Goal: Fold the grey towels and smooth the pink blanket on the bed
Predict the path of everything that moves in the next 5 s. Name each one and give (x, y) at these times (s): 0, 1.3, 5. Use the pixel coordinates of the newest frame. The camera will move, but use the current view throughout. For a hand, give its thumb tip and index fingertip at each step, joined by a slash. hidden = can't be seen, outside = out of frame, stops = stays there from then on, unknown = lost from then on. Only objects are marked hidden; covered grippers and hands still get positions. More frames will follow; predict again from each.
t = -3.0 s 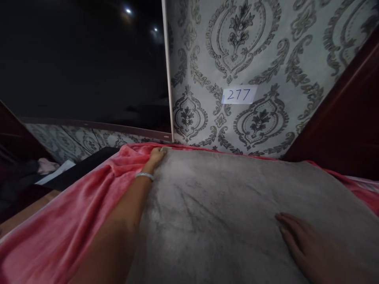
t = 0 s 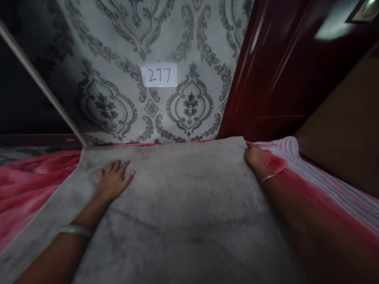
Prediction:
grey towel: (172, 213) (178, 225) (195, 210)
left hand: (131, 172)/(127, 161) (107, 179)/(99, 174) outside
right hand: (245, 147)/(244, 143) (212, 183)/(209, 170) unknown

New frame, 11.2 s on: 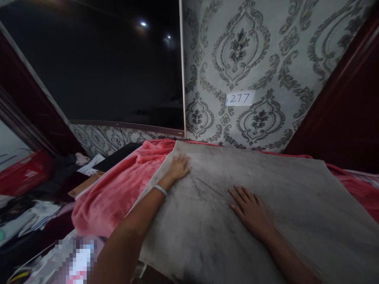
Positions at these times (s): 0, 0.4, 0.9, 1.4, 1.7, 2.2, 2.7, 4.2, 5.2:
left hand: (189, 168)/(189, 159) (182, 159)/(180, 153) (193, 162)/(192, 156) (187, 152)/(180, 150) (194, 166)/(193, 159) (205, 183)/(205, 173) (203, 183)/(204, 173) (206, 183)/(206, 174) (160, 184)/(159, 174)
right hand: (231, 205)/(228, 190) (231, 205)/(228, 191) (230, 204)/(227, 190) (230, 202)/(227, 188) (230, 200)/(228, 186) (282, 199)/(280, 188) (264, 189)/(259, 178) (344, 201)/(350, 195) (313, 229)/(311, 212)

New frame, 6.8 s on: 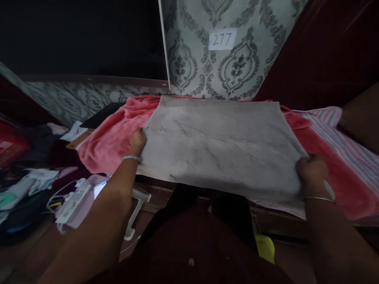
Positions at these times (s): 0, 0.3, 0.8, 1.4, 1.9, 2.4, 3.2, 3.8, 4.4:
grey towel: (219, 140) (219, 143) (217, 140) (215, 136) (215, 136) (214, 132) (211, 131) (210, 127) (212, 128)
left hand: (143, 132)/(142, 129) (142, 132)/(142, 129) (140, 133)/(141, 128) (166, 133)/(167, 129) (167, 129)/(168, 131) (168, 128)/(167, 130) (162, 124)/(162, 126) stops
right hand: (303, 159)/(309, 156) (302, 161)/(308, 158) (299, 158)/(304, 154) (281, 148)/(280, 143) (235, 137)/(233, 135) (236, 136)/(234, 138) (229, 137)/(226, 137) (232, 135)/(230, 135) (265, 142)/(260, 139)

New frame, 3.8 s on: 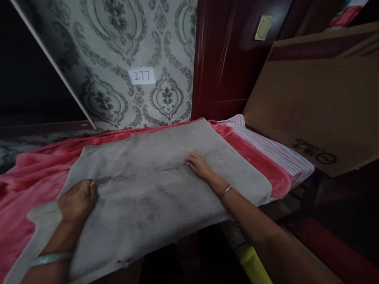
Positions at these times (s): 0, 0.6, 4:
right hand: (186, 163)/(184, 163) (214, 158)/(210, 156) (233, 152)/(229, 148)

